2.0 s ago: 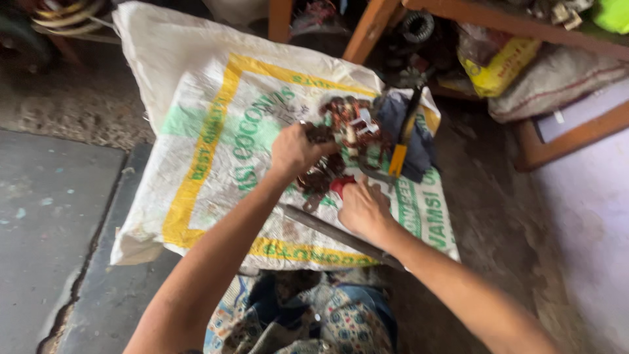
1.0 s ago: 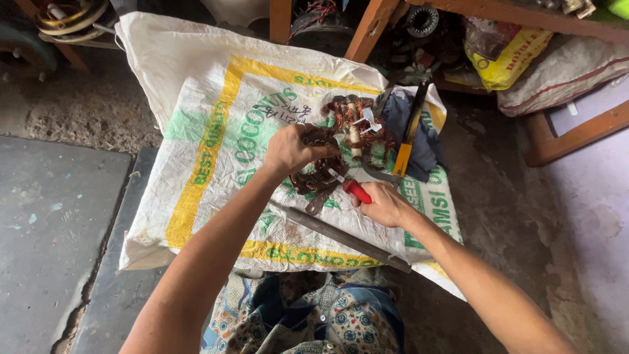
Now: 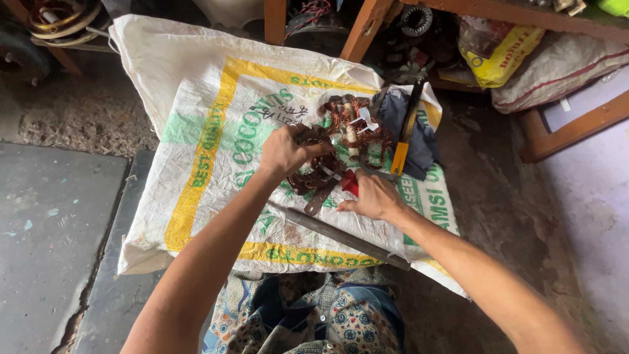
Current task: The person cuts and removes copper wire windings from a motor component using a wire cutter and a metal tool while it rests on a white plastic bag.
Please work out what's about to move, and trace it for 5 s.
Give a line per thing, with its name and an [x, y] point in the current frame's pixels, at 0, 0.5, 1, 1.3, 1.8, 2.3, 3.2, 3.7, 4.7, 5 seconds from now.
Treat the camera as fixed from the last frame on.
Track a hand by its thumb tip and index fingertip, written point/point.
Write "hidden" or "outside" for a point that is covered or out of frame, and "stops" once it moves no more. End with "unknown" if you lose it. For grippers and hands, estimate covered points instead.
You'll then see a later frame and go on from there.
red-handled wire cutter: [352, 185] [361, 196] [361, 199] [365, 202] [355, 192] [354, 190] [320, 220] [362, 191] [356, 191] [367, 197]
left hand: [331, 149]/[307, 139] [343, 167]/[330, 141] [344, 164]/[320, 144] [343, 159]/[320, 142] [346, 158]/[315, 146] [333, 155]/[309, 146] [338, 152]/[321, 138] [340, 148]/[314, 142] stops
right hand: [337, 209]/[362, 178] [352, 220]/[370, 212] [364, 212]/[366, 194] [370, 222]/[360, 218] [359, 203]/[368, 198] [339, 219]/[355, 195] [338, 242]/[334, 236] [380, 209]/[380, 175] [358, 204]/[354, 199] [371, 214]/[361, 209]

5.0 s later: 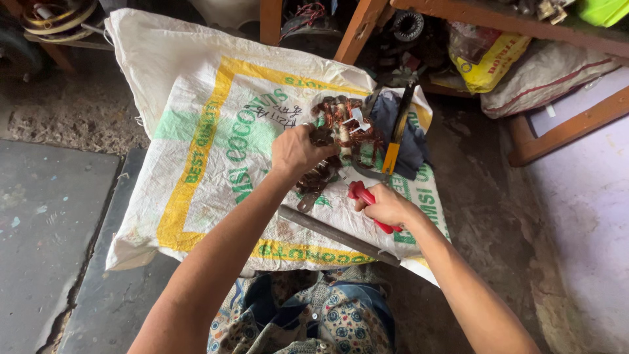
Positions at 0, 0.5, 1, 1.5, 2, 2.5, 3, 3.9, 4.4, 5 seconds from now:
red-handled wire cutter: [365, 197] [361, 189] [354, 183] [354, 197] [354, 191] [343, 190] [345, 191] [354, 193] [355, 194] [365, 201]
left hand: [338, 151]/[315, 143] [344, 157]/[313, 150] [345, 159]/[318, 147] [333, 156]/[311, 142] [328, 148]/[306, 150] [333, 156]/[315, 143] [335, 154]/[315, 141] [335, 164]/[323, 147] [341, 149]/[316, 145] [338, 147]/[312, 141]
right hand: [368, 213]/[358, 208] [367, 206]/[362, 203] [352, 193]/[355, 193] [361, 212]/[360, 210] [369, 211]/[364, 199] [364, 209]/[360, 202] [364, 203]/[358, 191] [344, 215]/[357, 202] [378, 200]/[366, 186] [320, 189]/[342, 175]

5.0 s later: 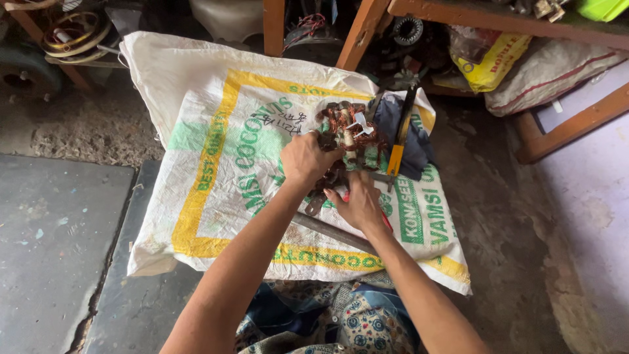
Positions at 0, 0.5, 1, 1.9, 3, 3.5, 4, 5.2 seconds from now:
red-handled wire cutter: [360, 201] [360, 201] [360, 201] [360, 201] [360, 201] [360, 201] [374, 194] [366, 180]
left hand: [343, 153]/[317, 148] [341, 151]/[316, 148] [341, 148]/[319, 146] [345, 148]/[316, 150] [338, 147]/[315, 146] [339, 149]/[308, 144] [319, 203]/[336, 164] [347, 147]/[337, 138]
right hand: [327, 194]/[348, 180] [319, 191]/[343, 179] [322, 197]/[343, 173] [339, 200]/[334, 181] [336, 171]/[340, 135] [341, 153]/[335, 138] [353, 202]/[379, 180] [384, 205]/[376, 191]

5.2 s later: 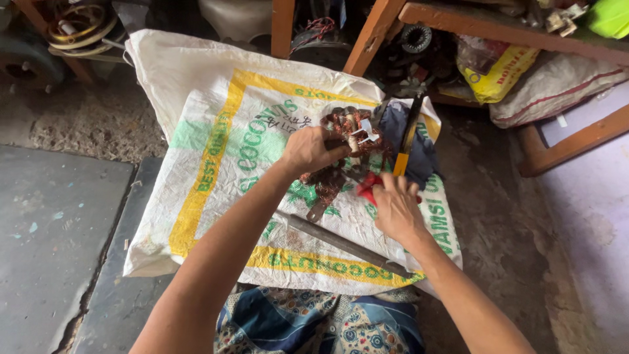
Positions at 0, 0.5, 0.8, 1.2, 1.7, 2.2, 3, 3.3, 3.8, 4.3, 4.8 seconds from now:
red-handled wire cutter: [372, 185] [378, 171] [371, 163] [366, 174] [356, 183] [362, 191] [383, 176] [370, 172] [355, 186] [351, 190] [353, 191]
dark motor stator with copper windings: [322, 165] [330, 165] [327, 163] [329, 163] [311, 158] [320, 161] [324, 162] [330, 164] [327, 163] [326, 164] [316, 164]
left hand: [352, 150]/[342, 140] [359, 150]/[351, 141] [358, 152]/[348, 146] [356, 154]/[347, 143] [332, 151]/[326, 130] [339, 155]/[336, 136] [347, 154]/[340, 139] [354, 157]/[347, 138] [353, 155]/[341, 139] [345, 168]/[324, 138] [343, 168]/[319, 149]
right hand: [387, 210]/[380, 195] [387, 193]/[382, 174] [380, 184]/[377, 166] [369, 179]/[372, 169] [358, 194]/[359, 193] [378, 199]/[370, 195] [402, 196]/[394, 179] [388, 192]/[384, 180] [373, 200]/[368, 192] [366, 200]/[364, 181] [363, 207]/[355, 188]

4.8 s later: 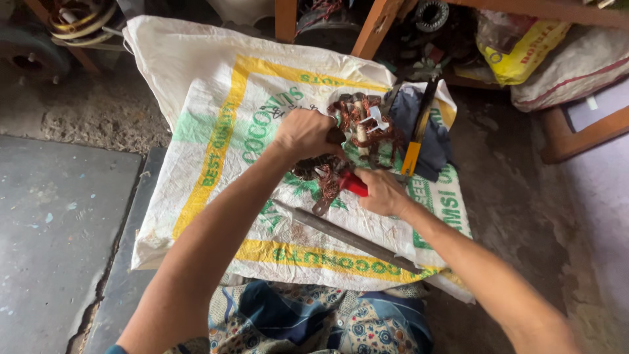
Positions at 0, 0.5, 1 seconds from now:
red-handled wire cutter: [356, 185] [365, 183] [390, 163]
left hand: [345, 161]/[320, 140] [344, 150]/[317, 138] [326, 136]/[318, 144]
right hand: [367, 200]/[359, 180] [372, 195]/[355, 168] [413, 175]/[406, 164]

